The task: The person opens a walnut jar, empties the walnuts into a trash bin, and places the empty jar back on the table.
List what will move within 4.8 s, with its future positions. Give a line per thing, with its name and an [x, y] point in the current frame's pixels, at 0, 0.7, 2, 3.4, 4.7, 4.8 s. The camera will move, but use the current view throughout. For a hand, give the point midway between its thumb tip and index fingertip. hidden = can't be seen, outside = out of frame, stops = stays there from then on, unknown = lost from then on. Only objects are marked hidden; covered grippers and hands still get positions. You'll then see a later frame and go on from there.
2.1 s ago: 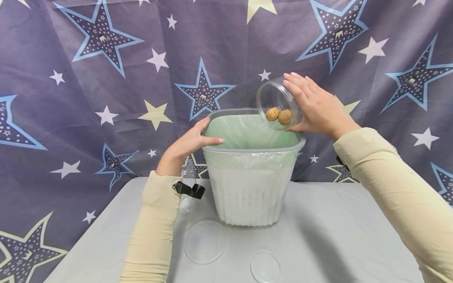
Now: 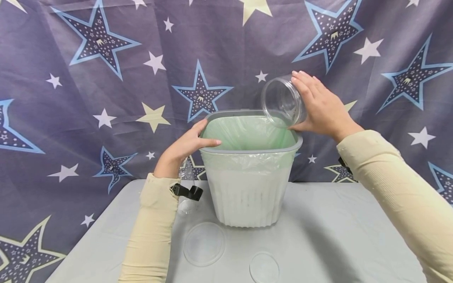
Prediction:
clear round plastic jar: [284, 101] [280, 104] [330, 118] [310, 200] [308, 216] [308, 216]
right hand: [287, 106] [284, 110] [331, 124] [312, 197] [311, 210] [312, 210]

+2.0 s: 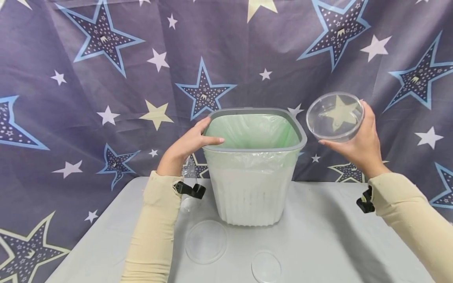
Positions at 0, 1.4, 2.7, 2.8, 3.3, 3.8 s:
clear round plastic jar: [335, 117] [313, 199] [311, 216] stops
right hand: [336, 124] [316, 196] [314, 210] [315, 210] [314, 214] [313, 216]

